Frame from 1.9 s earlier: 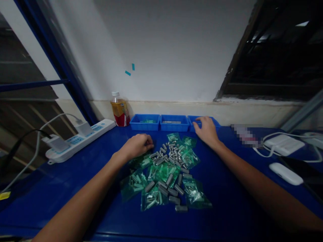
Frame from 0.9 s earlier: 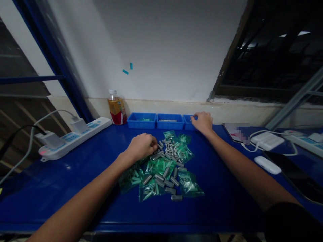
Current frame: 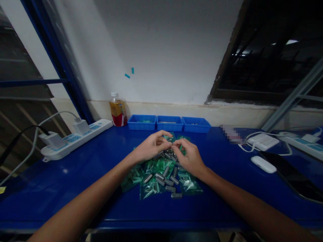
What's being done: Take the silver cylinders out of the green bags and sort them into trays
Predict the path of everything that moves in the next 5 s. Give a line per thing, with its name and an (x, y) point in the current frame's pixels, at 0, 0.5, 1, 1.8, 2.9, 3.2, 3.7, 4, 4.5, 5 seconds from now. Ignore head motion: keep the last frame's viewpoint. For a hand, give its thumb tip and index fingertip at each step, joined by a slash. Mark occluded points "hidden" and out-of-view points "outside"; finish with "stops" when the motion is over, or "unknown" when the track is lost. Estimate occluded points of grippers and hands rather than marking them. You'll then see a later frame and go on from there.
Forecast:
small silver cylinder: (172, 143) (169, 135) (167, 141) hidden hidden hidden hidden hidden hidden hidden
small silver cylinder: hidden hidden hidden hidden (174, 145) (172, 143) (173, 132) hidden hidden hidden
left hand: (173, 145)/(173, 139) (168, 135)/(168, 140) (166, 142)/(165, 148) (159, 147)/(160, 148) (171, 149)/(177, 146) (171, 144)/(172, 145) (163, 142)/(163, 146) (152, 151)/(151, 151) (142, 151)/(141, 150) (143, 147)/(143, 147)
right hand: (173, 146)/(173, 149) (172, 142)/(171, 134) (171, 143)/(169, 143) (191, 122)/(194, 121) (176, 145)/(179, 154) (174, 145)/(174, 147) (175, 133)/(175, 133) (193, 121)/(196, 123) (191, 123)/(191, 125) (171, 144)/(172, 151)

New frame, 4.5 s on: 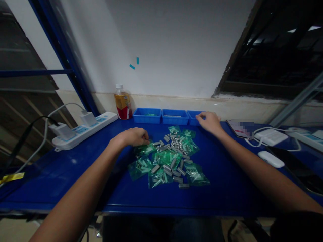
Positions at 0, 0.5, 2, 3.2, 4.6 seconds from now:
small green plastic bag: (145, 148) (146, 147) hidden (151, 114) (151, 114)
left hand: (148, 144)/(147, 143) (149, 140)/(149, 140) (157, 121)/(158, 114) (171, 131)/(172, 133) (173, 138)/(170, 137)
right hand: (197, 117)/(197, 119) (178, 137)/(180, 144) (184, 138)/(178, 137) (188, 135)/(186, 138) (192, 113)/(193, 115)

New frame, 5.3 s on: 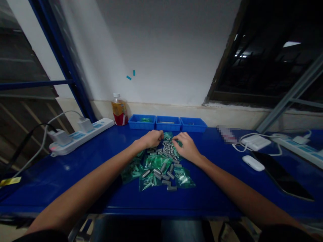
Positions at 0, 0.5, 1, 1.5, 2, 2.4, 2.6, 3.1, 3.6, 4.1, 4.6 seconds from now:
small silver cylinder: hidden (164, 142) (169, 137) (170, 133) hidden hidden hidden hidden hidden hidden hidden
left hand: (156, 141)/(163, 139) (166, 144)/(166, 135) (168, 136)/(168, 139) (170, 132)/(169, 140) (168, 138)/(172, 138) (167, 133)/(168, 134) (166, 139)/(169, 139) (171, 132)/(173, 136) (169, 136)/(171, 135) (167, 133)/(167, 136) (161, 144)/(161, 147)
right hand: (173, 141)/(172, 141) (167, 145)/(166, 145) (170, 138)/(169, 140) (172, 137)/(169, 135) (187, 120)/(189, 123) (175, 135)/(175, 134) (170, 138)/(171, 138) (174, 135)/(172, 133) (171, 135)/(172, 141) (172, 133)/(172, 132) (186, 121)/(189, 123)

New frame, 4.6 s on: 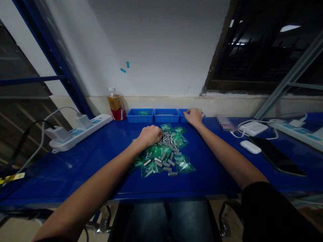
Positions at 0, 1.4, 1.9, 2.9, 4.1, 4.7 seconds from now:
left hand: (160, 136)/(160, 138) (165, 131)/(166, 129) (160, 134)/(162, 135) (167, 131)/(168, 129) (163, 135)/(165, 135) (162, 128)/(164, 125)
right hand: (184, 113)/(186, 114) (172, 125)/(171, 125) (183, 111)/(185, 114) (170, 128)/(169, 130) (187, 113)/(189, 116) (173, 128)/(172, 128)

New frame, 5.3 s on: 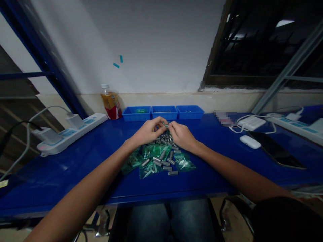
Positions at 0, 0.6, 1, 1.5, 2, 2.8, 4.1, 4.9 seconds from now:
left hand: (165, 129)/(167, 126) (165, 130)/(165, 128) (167, 131)/(167, 129) (165, 126)/(164, 129) (155, 136)/(157, 135) (167, 125)/(168, 131) (165, 128)/(167, 126) (161, 132)/(163, 133)
right hand: (169, 127)/(168, 130) (169, 127)/(169, 133) (169, 128)/(169, 132) (168, 129)/(167, 126) (182, 112)/(183, 113) (169, 126)/(167, 127) (167, 125)/(168, 130) (176, 110)/(176, 111)

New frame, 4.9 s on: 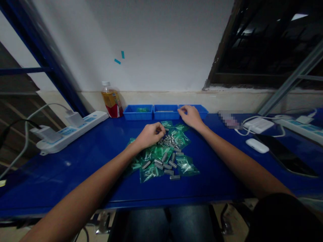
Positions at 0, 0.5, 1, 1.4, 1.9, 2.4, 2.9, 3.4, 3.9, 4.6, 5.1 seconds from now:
left hand: (163, 133)/(165, 133) (171, 129)/(166, 129) (170, 130)/(170, 128) (171, 129)/(171, 127) (171, 133)/(172, 126) (170, 128)/(171, 129) (164, 139)/(166, 139) (166, 136)/(167, 135) (169, 130)/(166, 127) (170, 132)/(166, 130) (169, 132)/(169, 130)
right hand: (179, 110)/(179, 111) (171, 131)/(168, 129) (172, 127)/(172, 132) (174, 127)/(173, 131) (173, 127)/(176, 135) (172, 127)/(170, 127) (188, 109)/(190, 112) (171, 131)/(171, 133) (169, 134)/(168, 130) (171, 134)/(168, 132) (172, 130)/(171, 132)

